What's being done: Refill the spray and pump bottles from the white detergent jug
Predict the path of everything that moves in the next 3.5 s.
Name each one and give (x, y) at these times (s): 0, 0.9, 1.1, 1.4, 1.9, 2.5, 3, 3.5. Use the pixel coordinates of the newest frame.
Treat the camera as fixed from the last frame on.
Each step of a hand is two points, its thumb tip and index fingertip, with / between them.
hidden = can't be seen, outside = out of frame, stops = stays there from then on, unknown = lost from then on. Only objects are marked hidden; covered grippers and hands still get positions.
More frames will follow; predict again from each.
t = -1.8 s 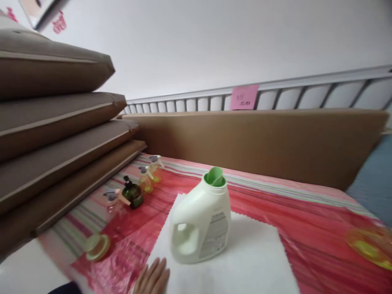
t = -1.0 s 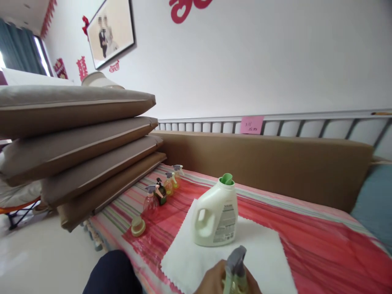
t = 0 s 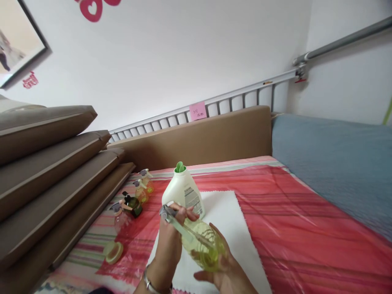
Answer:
yellow ribbed spray bottle: (203, 244) (209, 254) (206, 250) (208, 253) (209, 250) (212, 248) (221, 239) (225, 233)
grey and pale green trigger spray head: (170, 216) (165, 221) (163, 219) (165, 223) (137, 216) (109, 228) (155, 210) (167, 204)
left hand: (186, 209)/(187, 219) (178, 210)/(180, 223) (179, 211)/(182, 223) (179, 212)/(181, 225) (156, 202)/(161, 215) (129, 205)/(139, 211) (163, 201)/(163, 193) (173, 201)/(167, 189)
right hand: (222, 244)/(203, 229) (223, 244)/(205, 235) (225, 249)/(207, 232) (224, 243)/(205, 235) (220, 240)/(209, 237) (220, 235)/(210, 236) (229, 232)/(221, 231) (233, 226)/(224, 227)

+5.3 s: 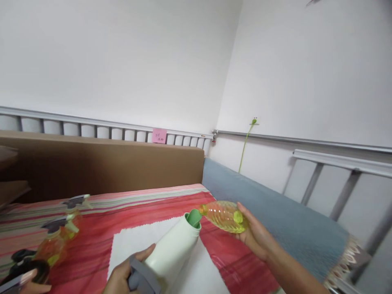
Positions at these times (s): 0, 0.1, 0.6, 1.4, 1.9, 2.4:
yellow ribbed spray bottle: (225, 216) (224, 215) (224, 207) (219, 199) (192, 194) (194, 187)
white detergent jug with green spout: (173, 253) (174, 254) (177, 256) (173, 258) (162, 264) (163, 253)
left hand: (147, 287)/(154, 247) (147, 287)/(156, 247) (146, 286)/(157, 247) (147, 284)/(156, 246) (130, 290)/(146, 244) (145, 280)/(147, 241)
right hand: (233, 205)/(224, 205) (232, 204)/(224, 205) (231, 194)/(227, 196) (221, 181)/(220, 185) (188, 195)/(187, 175) (187, 188)/(186, 169)

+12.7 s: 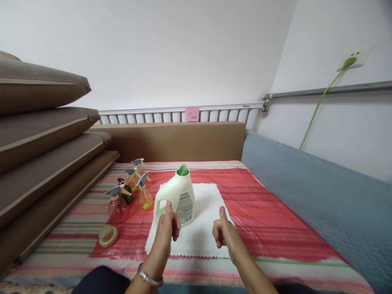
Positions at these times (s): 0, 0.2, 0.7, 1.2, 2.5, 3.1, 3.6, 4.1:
left hand: (168, 201)/(177, 227) (175, 208)/(182, 233) (175, 224)/(176, 222) (161, 214)/(177, 227) (174, 214)/(172, 211) (179, 191)/(188, 203) (175, 191)/(185, 213) (163, 193)/(172, 215)
right hand: (221, 206)/(217, 236) (215, 216)/(211, 246) (213, 218)/(212, 228) (240, 216)/(226, 248) (213, 218)/(209, 225) (222, 196)/(215, 209) (227, 201)/(222, 219) (213, 192)/(216, 217)

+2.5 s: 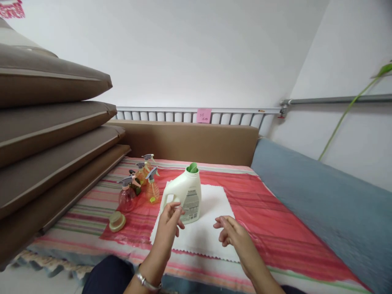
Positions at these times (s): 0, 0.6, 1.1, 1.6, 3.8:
yellow ribbed spray bottle: (153, 192) (153, 192) (153, 192) (153, 192) (180, 240)
grey and pale green trigger spray head: (152, 174) (152, 174) (152, 174) (152, 174) (152, 210)
left hand: (183, 206)/(180, 205) (188, 186)/(196, 199) (185, 186)/(193, 208) (173, 187)/(180, 209) (156, 224)/(158, 216)
right hand: (221, 215)/(216, 222) (231, 197)/(222, 209) (235, 202)/(228, 219) (221, 192)/(223, 217) (200, 222)/(177, 239)

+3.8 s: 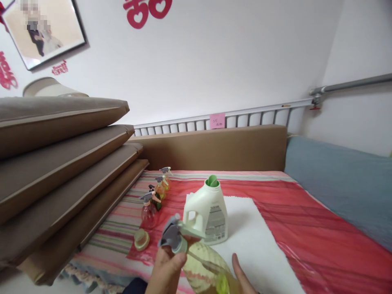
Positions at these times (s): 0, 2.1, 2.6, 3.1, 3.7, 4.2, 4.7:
yellow ribbed spray bottle: (208, 270) (206, 263) (174, 267) (151, 253) (167, 245) (201, 238) (206, 241)
grey and pale green trigger spray head: (174, 234) (185, 264) (154, 266) (127, 268) (157, 257) (206, 243) (208, 248)
white detergent jug with green spout: (207, 213) (207, 213) (207, 213) (207, 213) (220, 219) (279, 237) (267, 248)
left hand: (179, 250)/(180, 239) (200, 270)/(200, 258) unknown
right hand: (229, 247)/(205, 267) outside/(213, 248) outside/(180, 249) (185, 233)/(191, 221) (210, 202)/(211, 213) (279, 233)/(313, 266) (269, 236)/(283, 248)

